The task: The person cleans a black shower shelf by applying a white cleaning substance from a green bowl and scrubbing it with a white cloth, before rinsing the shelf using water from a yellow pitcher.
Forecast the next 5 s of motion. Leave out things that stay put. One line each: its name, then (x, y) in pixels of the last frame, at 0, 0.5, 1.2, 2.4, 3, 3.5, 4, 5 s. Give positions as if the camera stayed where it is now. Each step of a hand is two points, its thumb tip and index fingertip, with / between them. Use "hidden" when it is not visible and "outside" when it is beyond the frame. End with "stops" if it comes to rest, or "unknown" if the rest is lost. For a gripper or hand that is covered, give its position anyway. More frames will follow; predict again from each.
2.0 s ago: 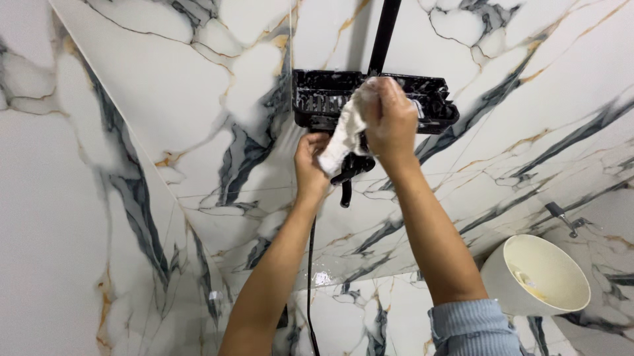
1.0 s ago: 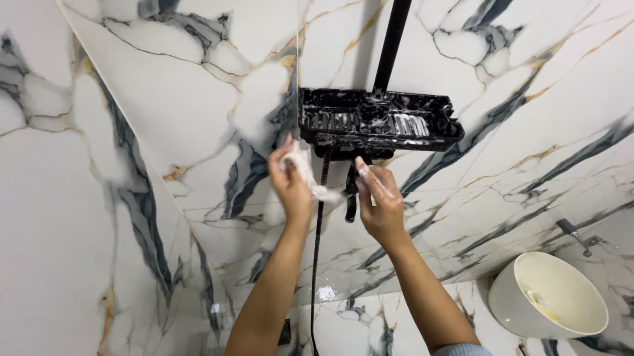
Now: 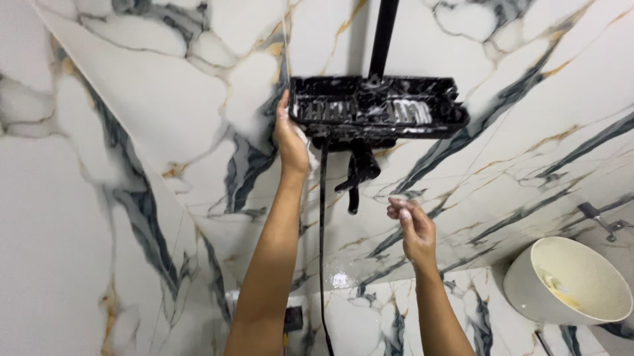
white cloth: (305, 146) (257, 89) (285, 113) (296, 76) (296, 77) (341, 89) (341, 89) (321, 191)
left hand: (282, 111)/(286, 89) (260, 86)/(257, 92) (284, 122)/(300, 131) (291, 88)/(296, 87) (263, 67)/(293, 83) (300, 36)/(355, 51) (262, 43)/(351, 56) (325, 182)/(306, 166)
right hand: (403, 209)/(394, 201) (433, 227)/(424, 219) (433, 227)/(419, 225) (453, 103)/(462, 87) (453, 105)/(459, 88) (453, 108)/(456, 93) (454, 108)/(456, 95) (376, 179)/(380, 163)

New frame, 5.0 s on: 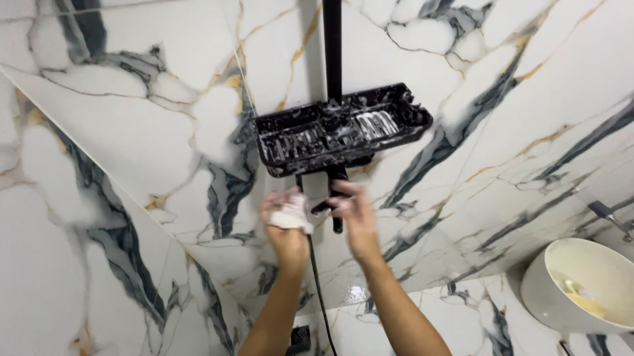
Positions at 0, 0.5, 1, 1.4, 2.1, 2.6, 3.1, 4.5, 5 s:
white cloth: (290, 215) (426, 192) (424, 113) (425, 125) (427, 151) (384, 166) (384, 174) (350, 65) outside
black shower shelf: (342, 130) (338, 128) (336, 129) (337, 128) (339, 128) (338, 129) (341, 127) (323, 134) (325, 133)
left hand: (298, 204)/(276, 189) (364, 175)/(353, 145) (350, 159)/(320, 148) (352, 158)/(322, 146) (351, 157)/(323, 145) (290, 156)/(244, 131) (301, 169)/(283, 151) (285, 127)/(249, 97) (306, 124)/(289, 106)
right hand: (347, 198)/(351, 181) (429, 191)/(431, 179) (416, 110)/(413, 97) (397, 113)/(373, 107) (425, 132)/(417, 124) (394, 163)/(393, 159) (392, 164)/(391, 164) (344, 77)/(354, 65) outside

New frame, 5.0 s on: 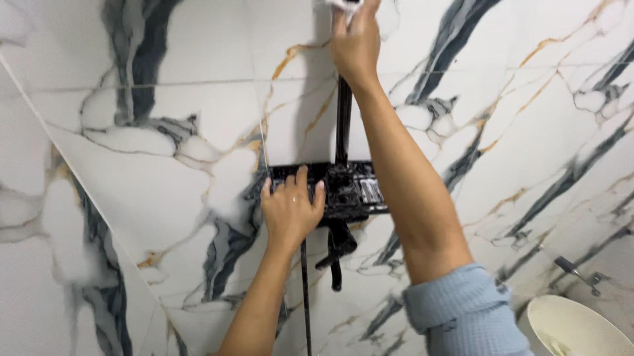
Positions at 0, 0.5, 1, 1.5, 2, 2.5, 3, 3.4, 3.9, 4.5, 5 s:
white cloth: (346, 6) (341, 56) (343, 88) (348, 5) (342, 155) (361, 162) (396, 206) (355, 251) (352, 263) outside outside
black shower shelf: (340, 192) (343, 189) (344, 189) (347, 186) (343, 198) (333, 210) (333, 210) (333, 210) (333, 210) hidden hidden
left hand: (319, 184)/(303, 169) (320, 182)/(306, 174) (320, 185)/(306, 177) (321, 186)/(303, 171) (316, 186)/(301, 173) (298, 221)/(281, 208) (309, 263)/(307, 247) (316, 273)/(319, 259) (294, 290)/(284, 269) outside outside
right hand: (340, 39)/(359, 21) (336, 57)/(348, 44) (336, 86)/(334, 87) (336, 5)/(340, 8) (334, 161)/(351, 160) (363, 173)/(352, 175) (377, 213)/(375, 206) (339, 264)/(336, 255) (345, 279)/(352, 271) outside outside

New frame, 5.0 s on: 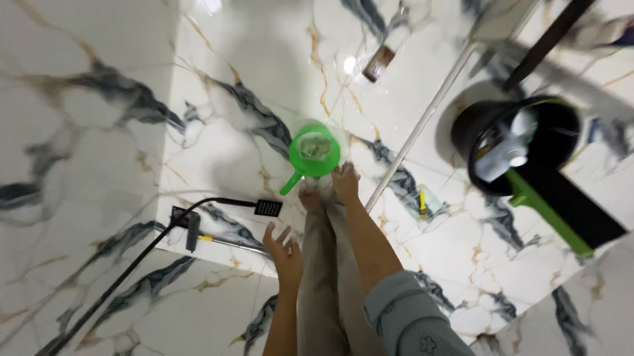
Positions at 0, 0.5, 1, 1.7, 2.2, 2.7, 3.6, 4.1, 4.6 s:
green bowl with handle: (314, 151) (355, 156) (432, 177) (422, 170) stops
left hand: (293, 240)/(273, 224) (306, 202)/(298, 187) (315, 202)/(315, 189) (288, 97)/(273, 75) outside outside outside outside unknown
right hand: (331, 168)/(340, 161) (371, 174)/(376, 162) (433, 195)/(442, 197) (457, 104)/(462, 96) outside outside outside outside unknown

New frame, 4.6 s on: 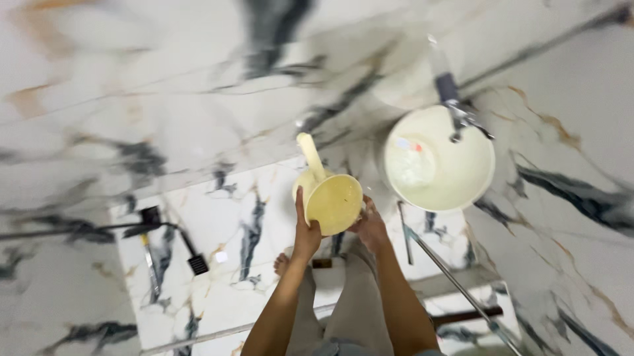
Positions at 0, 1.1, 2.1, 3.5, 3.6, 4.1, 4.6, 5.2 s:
yellow pitcher with handle: (330, 201) (148, 258) (108, 275) outside outside hidden hidden outside
left hand: (315, 221)/(300, 189) (151, 273)/(161, 262) (94, 307)/(70, 279) (88, 322)/(61, 300) outside unknown
right hand: (360, 207)/(360, 194) (153, 265)/(100, 250) (147, 247)/(155, 241) unknown

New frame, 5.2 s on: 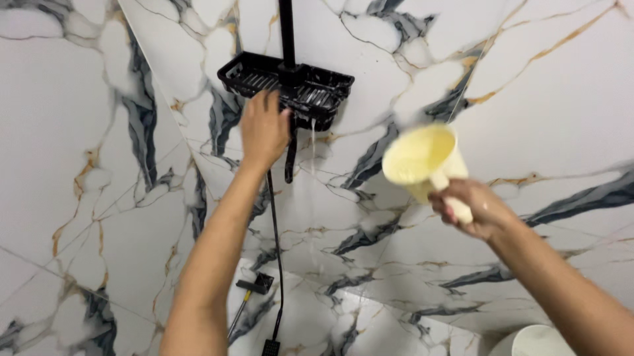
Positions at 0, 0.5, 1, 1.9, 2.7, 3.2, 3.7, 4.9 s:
yellow pitcher with handle: (426, 161) (404, 77) (437, 120) (411, 77) (448, 262) outside outside (500, 342)
left hand: (287, 114)/(277, 95) (326, 110)/(316, 101) (316, 116)/(310, 98) (296, 121)/(286, 93) (293, 288)/(292, 279) outside outside (491, 336)/(480, 324)
right hand: (439, 191)/(434, 190) (423, 93)/(419, 89) (440, 166)/(442, 155) (401, 122)/(404, 109) (446, 308)/(445, 297) outside outside outside

